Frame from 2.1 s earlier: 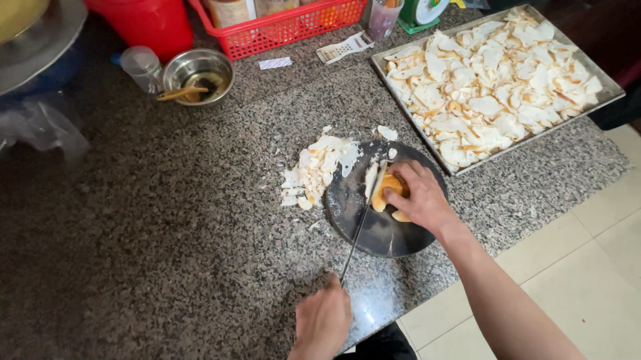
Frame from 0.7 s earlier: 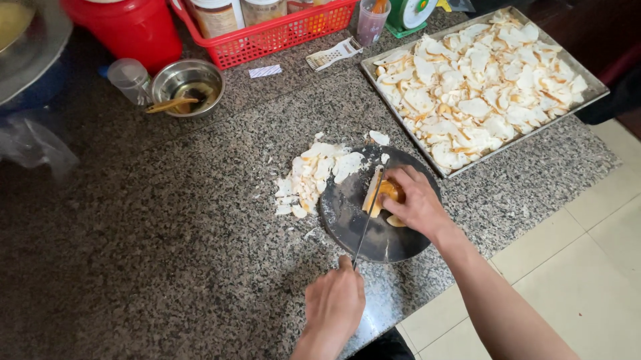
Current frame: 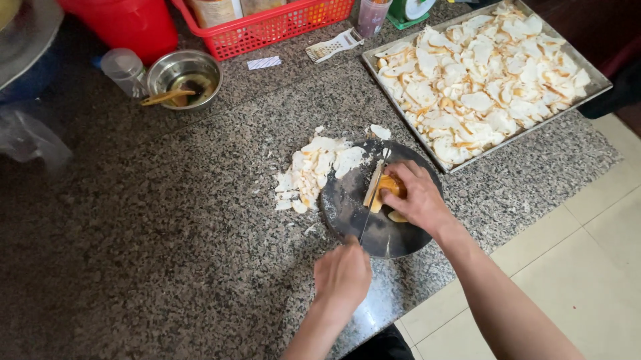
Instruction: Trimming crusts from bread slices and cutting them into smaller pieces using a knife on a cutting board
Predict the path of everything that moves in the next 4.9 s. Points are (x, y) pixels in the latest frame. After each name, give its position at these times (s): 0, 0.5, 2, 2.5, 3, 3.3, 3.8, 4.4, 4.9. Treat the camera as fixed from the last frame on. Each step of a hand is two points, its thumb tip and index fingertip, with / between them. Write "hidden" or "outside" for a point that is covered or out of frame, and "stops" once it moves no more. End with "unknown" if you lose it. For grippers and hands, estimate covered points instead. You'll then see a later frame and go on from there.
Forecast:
long serrated knife with black handle: (372, 202) (365, 215) (359, 220) (343, 216) (368, 221) (369, 215) (373, 205) (362, 224) (364, 215)
left hand: (363, 250)/(354, 250) (357, 266)/(346, 263) (343, 276)/(335, 269) (344, 271)/(330, 255) (359, 267)/(346, 253) (365, 262)/(349, 245) (366, 251)/(357, 248) (352, 276)/(340, 264) (355, 265)/(343, 256)

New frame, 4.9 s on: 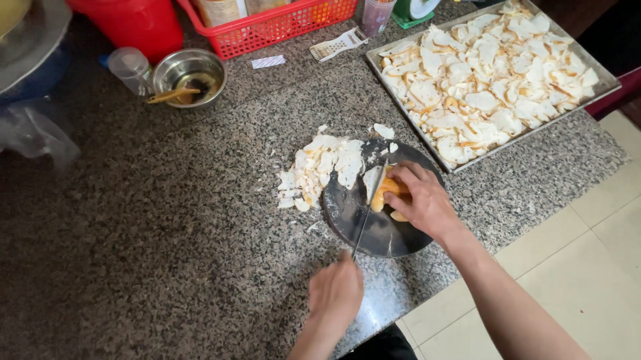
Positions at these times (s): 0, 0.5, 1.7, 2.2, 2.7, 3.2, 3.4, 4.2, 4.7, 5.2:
long serrated knife with black handle: (367, 214) (366, 214) (373, 218) (372, 220) (372, 218) (371, 221) (376, 205) (367, 215) (360, 234) (356, 234)
left hand: (357, 264)/(346, 254) (354, 265)/(345, 254) (368, 263)/(355, 260) (365, 267)/(350, 254) (365, 267)/(352, 255) (365, 272)/(350, 266) (367, 250)/(361, 255) (358, 265)/(349, 255) (348, 296)/(340, 290) (345, 296)/(333, 279)

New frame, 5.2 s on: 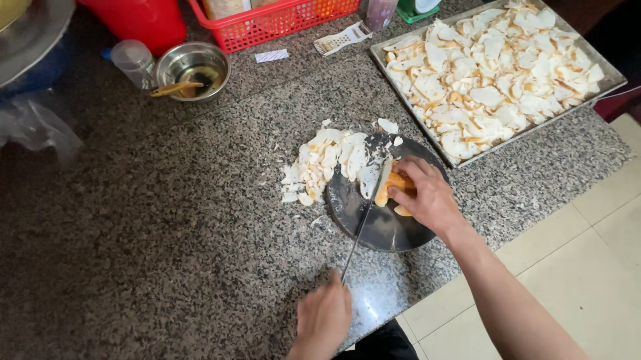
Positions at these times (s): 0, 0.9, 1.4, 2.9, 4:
long serrated knife with black handle: (360, 229) (381, 210) (378, 215) (372, 207) (383, 209)
left hand: (349, 290)/(336, 274) (371, 258)/(357, 248) (370, 264)/(358, 259) (362, 256)/(355, 251) (378, 253)/(365, 247)

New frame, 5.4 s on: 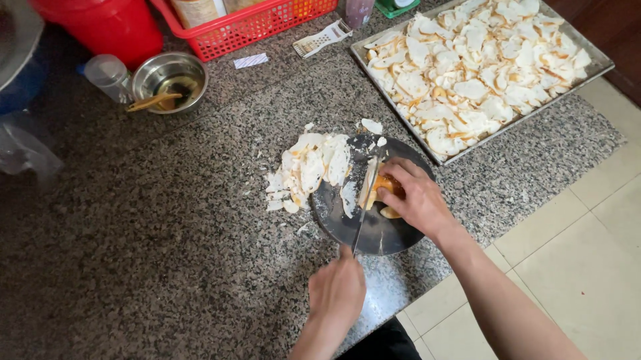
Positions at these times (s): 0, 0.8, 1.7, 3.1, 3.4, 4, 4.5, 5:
long serrated knife with black handle: (364, 211) (356, 216) (339, 239) (274, 227) (295, 203) (388, 144) (462, 114) (440, 129)
bunch of thin white bread slices: (311, 164) (311, 164) (311, 164) (283, 157) (337, 85) (489, 57) (515, 12) hidden
left hand: (357, 260)/(348, 255) (351, 265)/(341, 255) (335, 291)/(323, 286) (294, 251)/(288, 263) (309, 232)/(299, 240) (398, 172)/(386, 179) (474, 138)/(455, 147) (453, 157)/(429, 163)
right hand: (378, 190)/(378, 174) (380, 191)/(380, 172) (381, 190)/(381, 170) (292, 158)/(280, 137) (348, 93)/(346, 74) (514, 3)/(524, 8) (532, 7)/(531, 4) (533, 51)/(528, 31)

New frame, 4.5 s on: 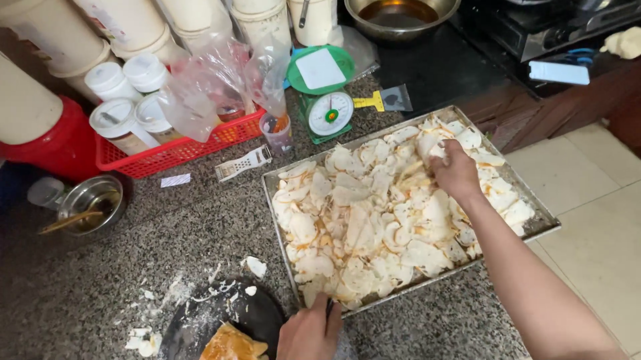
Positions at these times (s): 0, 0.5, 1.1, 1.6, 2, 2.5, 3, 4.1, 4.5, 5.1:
long serrated knife with black handle: (340, 270) (333, 274) (299, 280) (221, 330) (184, 359) (191, 350) outside (140, 335) (141, 337) (191, 343)
golden-crusted shaped bread loaf: (232, 347) (232, 347) (232, 347) (232, 347) (232, 347) (246, 344) (188, 302) outside (173, 304) (212, 340)
left hand: (341, 306)/(327, 309) (330, 316)/(316, 311) (300, 323)/(291, 318) outside outside outside outside outside outside outside
right hand: (433, 156)/(439, 147) (439, 201)/(434, 177) (437, 201)/(444, 177) (304, 280)/(310, 252) (250, 296)/(253, 278) outside/(254, 307) (176, 312)/(195, 266) outside/(244, 326) (173, 319)/(192, 268) (228, 335)/(241, 315)

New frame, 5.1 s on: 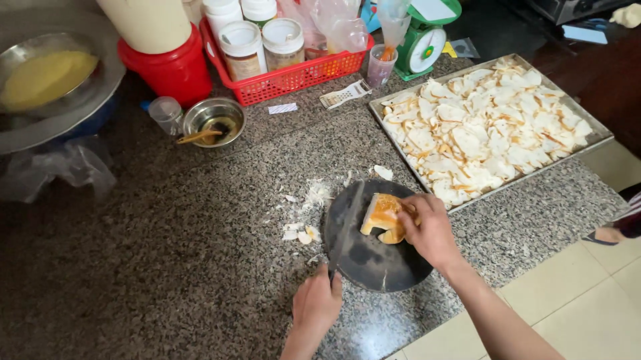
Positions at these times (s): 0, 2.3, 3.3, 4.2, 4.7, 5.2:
long serrated knife with black handle: (344, 235) (352, 209) (375, 233) (375, 230) (372, 239) (371, 239)
left hand: (337, 274)/(327, 270) (346, 245)/(339, 252) (369, 277)/(358, 272) (369, 274)/(364, 278) (366, 286)/(359, 286) (363, 289)/(357, 288)

